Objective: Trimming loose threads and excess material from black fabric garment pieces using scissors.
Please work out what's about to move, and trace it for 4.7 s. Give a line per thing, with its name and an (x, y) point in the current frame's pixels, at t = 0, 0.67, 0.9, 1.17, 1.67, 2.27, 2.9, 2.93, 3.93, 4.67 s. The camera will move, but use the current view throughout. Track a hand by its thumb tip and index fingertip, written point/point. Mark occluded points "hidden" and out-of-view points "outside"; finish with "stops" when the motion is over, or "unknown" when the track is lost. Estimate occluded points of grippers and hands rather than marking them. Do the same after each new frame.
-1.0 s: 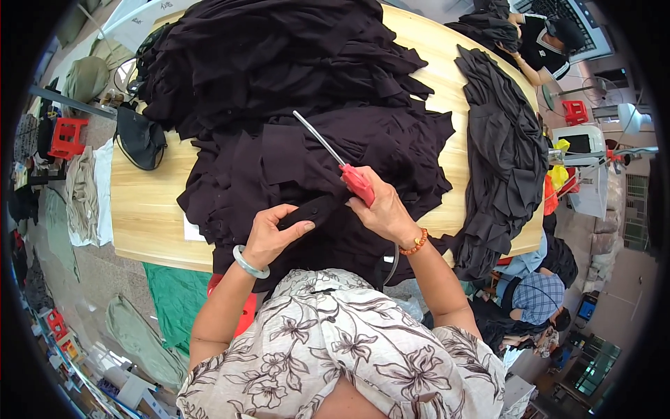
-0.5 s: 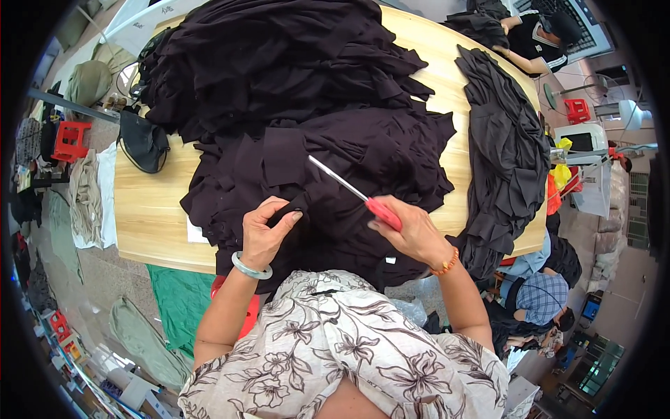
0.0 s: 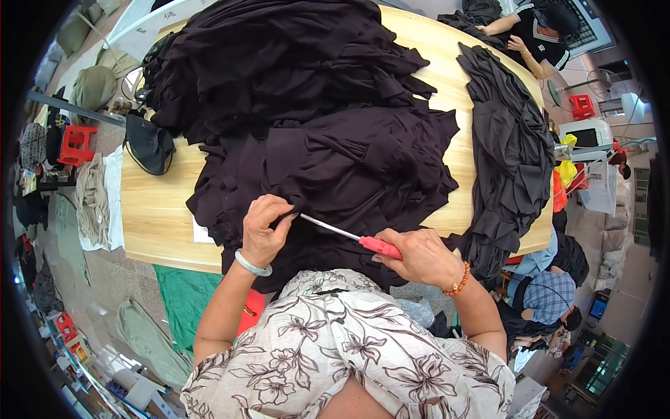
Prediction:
red air blow gun with metal nozzle: (377, 246) (362, 212) (421, 138) (430, 17) (432, 148) (401, 207) (375, 168) (373, 166) (418, 109) (409, 197)
black garment: (351, 173) (314, 160) (270, 87) (272, 10) (280, 67) stops
black garment: hidden hidden (305, 168) (305, 168) (305, 168) (321, 174) (300, 174) (297, 173) (315, 147) (316, 204)
left hand: (288, 214)/(287, 209) (152, 190)/(147, 181) (83, 86)/(81, 77) unknown
right hand: (379, 259)/(384, 239) (360, 217)/(372, 212) (421, 142)/(426, 127) (443, 28)/(438, 4) (422, 159)/(432, 167) (401, 214)/(408, 210) (364, 191)/(375, 170) (364, 191)/(374, 168) (418, 137)/(426, 124) (409, 212)/(410, 197)

